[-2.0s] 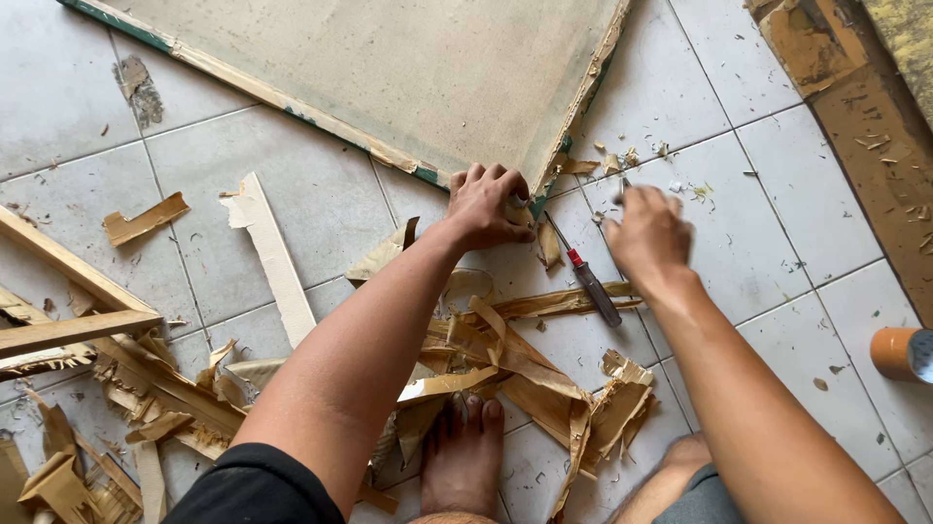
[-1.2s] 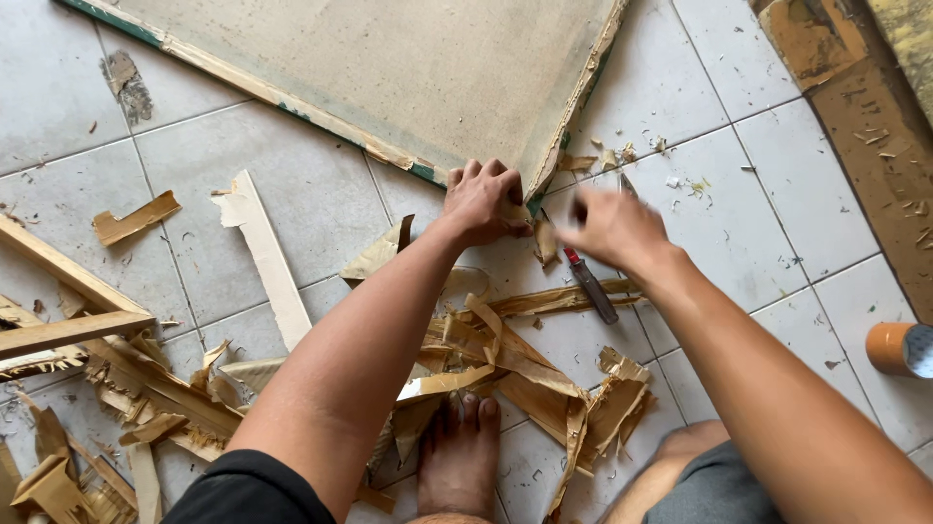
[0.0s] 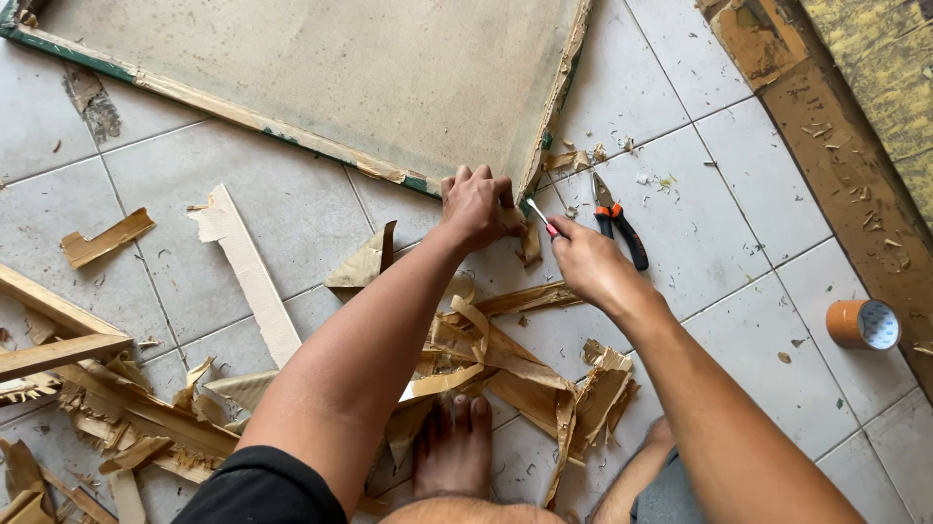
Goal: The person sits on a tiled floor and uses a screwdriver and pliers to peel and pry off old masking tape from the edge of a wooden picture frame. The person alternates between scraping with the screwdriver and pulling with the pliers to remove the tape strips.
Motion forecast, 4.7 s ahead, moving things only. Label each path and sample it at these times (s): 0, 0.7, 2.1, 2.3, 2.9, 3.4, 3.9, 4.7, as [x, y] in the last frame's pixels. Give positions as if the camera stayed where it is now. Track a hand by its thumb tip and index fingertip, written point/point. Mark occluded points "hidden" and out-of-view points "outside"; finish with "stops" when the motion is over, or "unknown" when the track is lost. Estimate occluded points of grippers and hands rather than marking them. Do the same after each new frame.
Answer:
wooden frame with green-edged canvas: [350, 65] [340, 52] [330, 55] [331, 56] [328, 57] [329, 57] [329, 52] [327, 46]
screwdriver with red and dark handle: [563, 242] [556, 255] [560, 262] [548, 280] stops
orange and black pliers: [612, 217] [612, 217] [612, 217] [612, 217] [576, 197] [571, 200] [592, 200] [619, 207]
right hand: [554, 252]/[544, 232] [542, 251]/[537, 226] [552, 232]/[537, 263] [582, 243]/[590, 239] [570, 222]/[589, 217] [564, 217]/[581, 230] [590, 179]/[588, 219] [606, 238]/[619, 232]

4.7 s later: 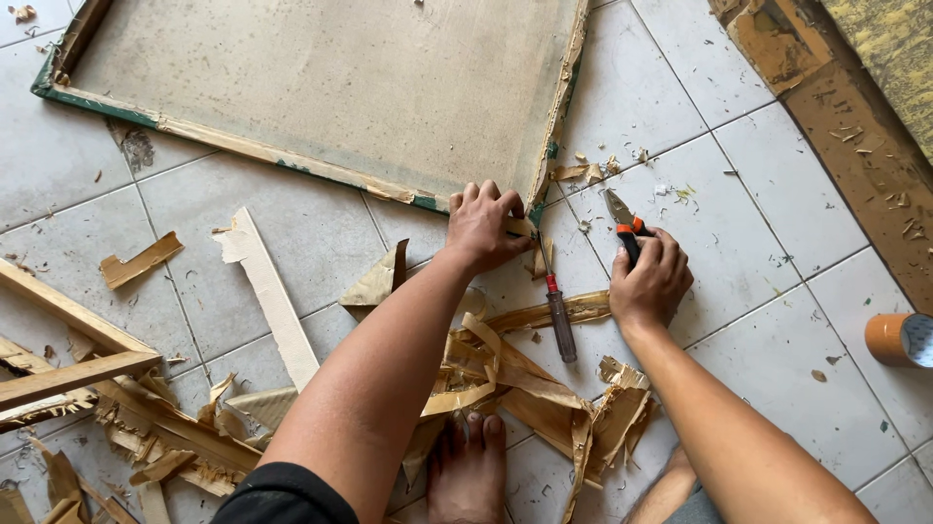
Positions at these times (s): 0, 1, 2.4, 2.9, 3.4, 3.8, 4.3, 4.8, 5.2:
wooden frame with green-edged canvas: [343, 76] [346, 62] [347, 67] [346, 62] [344, 58] [344, 62] [342, 62] [335, 63] [303, 67]
left hand: [528, 244]/[514, 217] [528, 243]/[514, 216] [527, 240]/[515, 215] [527, 242]/[515, 217] [523, 242]/[510, 210] [523, 244]/[509, 210] [523, 243]/[510, 211] [531, 238]/[516, 208] [548, 221]/[529, 201]
right hand: [623, 253]/[637, 246] [623, 252]/[636, 246] [623, 252]/[636, 246] [621, 254]/[640, 240] [539, 199]/[539, 202] [548, 207]/[545, 207] [541, 211]/[540, 206] [537, 225]/[545, 226] [559, 239]/[596, 236]

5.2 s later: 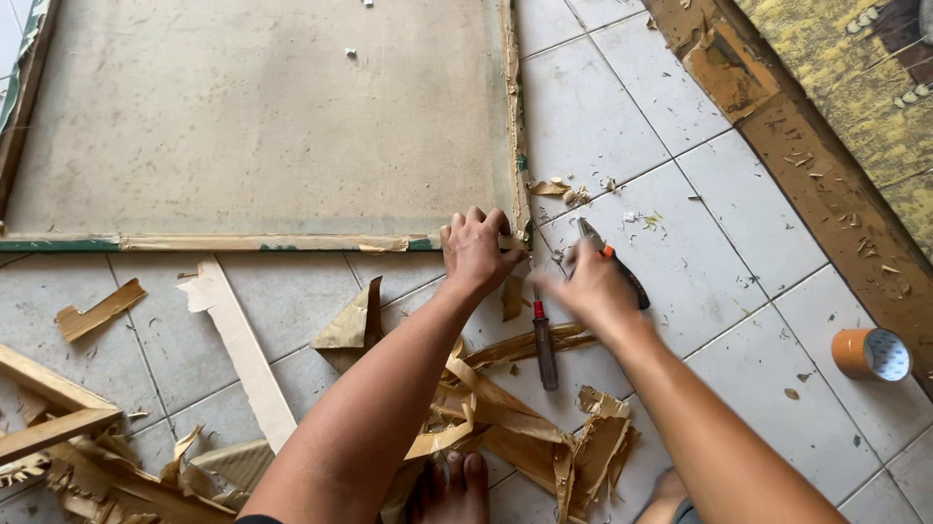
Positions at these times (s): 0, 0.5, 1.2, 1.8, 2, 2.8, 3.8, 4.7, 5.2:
screwdriver with red and dark handle: [542, 329] [561, 283] [555, 279] [538, 273] [539, 284] [541, 326] [517, 309] stops
orange and black pliers: [608, 255] [608, 255] [608, 255] [608, 255] [608, 255] [608, 255] [576, 241] [565, 265] [549, 275]
right hand: [531, 275]/[568, 268] [549, 294]/[554, 261] [555, 298]/[543, 265] [537, 291]/[538, 261] [539, 285]/[545, 266] [531, 294]/[535, 303] [576, 260]/[594, 268] [571, 243]/[587, 284] [567, 258]/[570, 300]

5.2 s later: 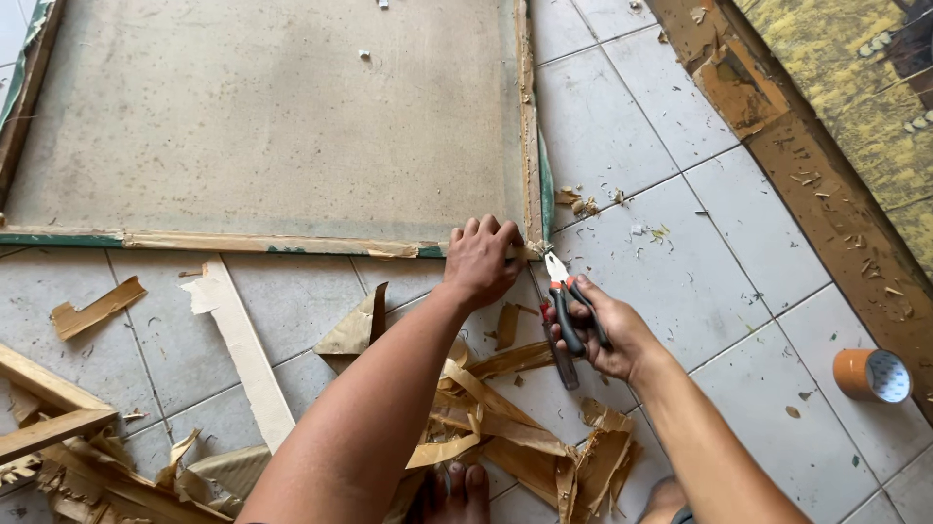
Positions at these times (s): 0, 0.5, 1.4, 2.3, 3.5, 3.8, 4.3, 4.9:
wooden frame with green-edged canvas: [280, 114] [279, 121] [287, 114] [292, 111] [297, 106] stops
orange and black pliers: [566, 293] [558, 291] [572, 282] [607, 273] stops
left hand: [520, 261]/[514, 245] [521, 261]/[515, 245] [533, 235]/[525, 240] [532, 245]/[529, 233] [529, 260]/[525, 237] [533, 261]/[535, 240] [534, 258]/[536, 257] [539, 258]/[539, 255]
right hand: [577, 272]/[579, 315] [570, 273]/[575, 315] [574, 289]/[584, 325] [598, 293]/[609, 301] [542, 253]/[539, 252] [547, 249]/[549, 247] stops

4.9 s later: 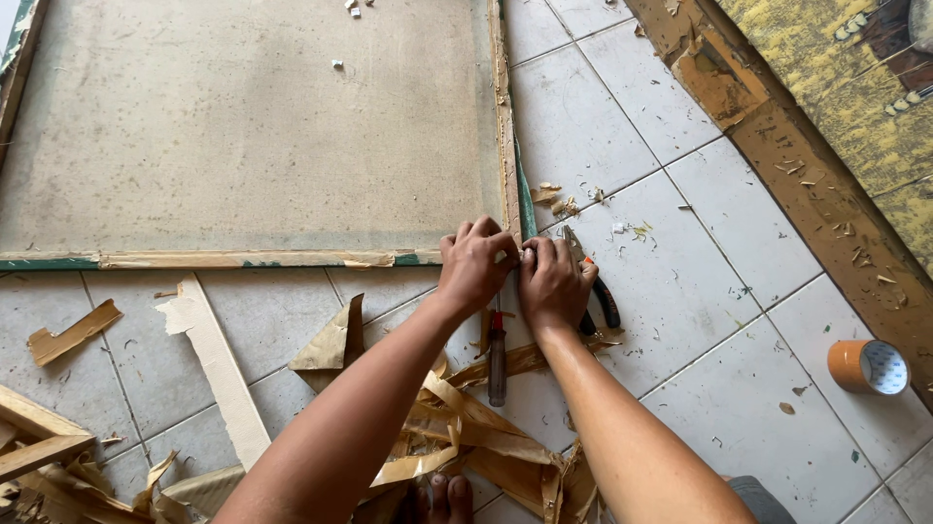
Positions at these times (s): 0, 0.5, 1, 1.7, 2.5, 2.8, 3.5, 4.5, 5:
wooden frame with green-edged canvas: [262, 124] [263, 123] [263, 125] [263, 125] [265, 119] [266, 118] [246, 99] [250, 133] [254, 138]
screwdriver with red and dark handle: [497, 345] [497, 345] [497, 345] [497, 345] [497, 345] [497, 345] [497, 345] [567, 295] [574, 280]
small scrap of masking tape: hidden hidden [504, 251] [492, 249] [460, 230] [450, 228] [450, 228] hidden hidden
left hand: [514, 263]/[513, 260] [497, 271]/[490, 256] [501, 263]/[492, 263] [457, 209]/[457, 213] [451, 239]/[457, 233] [439, 228]/[431, 255] [461, 258]/[460, 246] [512, 240]/[504, 233] [526, 250]/[521, 231]
right hand: [527, 251]/[530, 249] [528, 253]/[528, 247] [511, 253]/[520, 245] [513, 255]/[520, 246] [496, 258]/[510, 243] [496, 260]/[517, 252] [520, 246]/[518, 238] [556, 298]/[560, 315] [574, 289]/[567, 260]

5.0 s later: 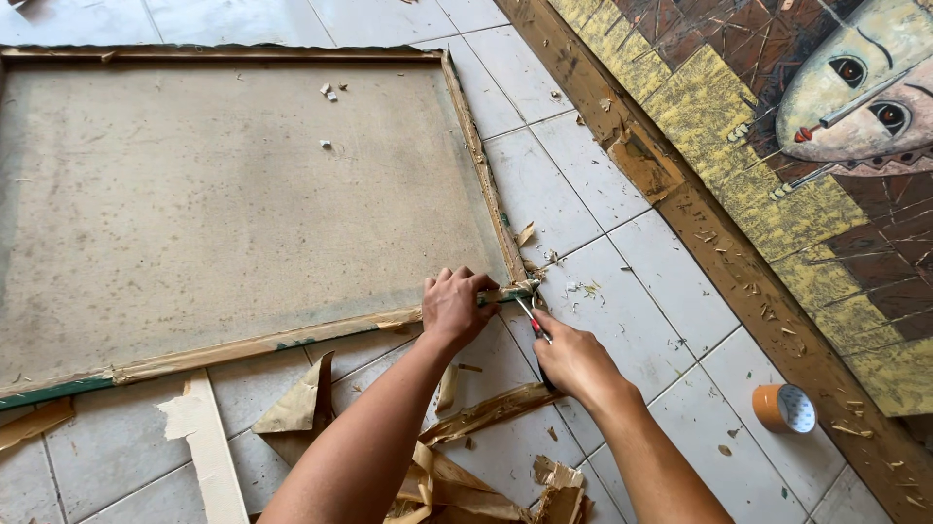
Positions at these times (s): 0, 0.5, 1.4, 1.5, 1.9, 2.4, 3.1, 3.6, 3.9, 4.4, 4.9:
wooden frame with green-edged canvas: [241, 201] [247, 200] [256, 203] [259, 208] [257, 202] [256, 203] stops
screwdriver with red and dark handle: [542, 338] [542, 333] [537, 337] [538, 341] [533, 340] [525, 337] [534, 335] [533, 336] [528, 338] stops
left hand: [496, 309]/[491, 291] [495, 308]/[484, 292] [498, 306]/[485, 293] [498, 307]/[485, 295] [495, 308]/[484, 296] [489, 310]/[483, 292] [473, 313]/[465, 295] stops
right hand: [544, 346]/[536, 319] [546, 335]/[541, 310] [528, 328]/[520, 315] [533, 324]/[525, 311] [521, 315]/[528, 323] [534, 332]/[534, 352] [525, 355]/[521, 324] stops

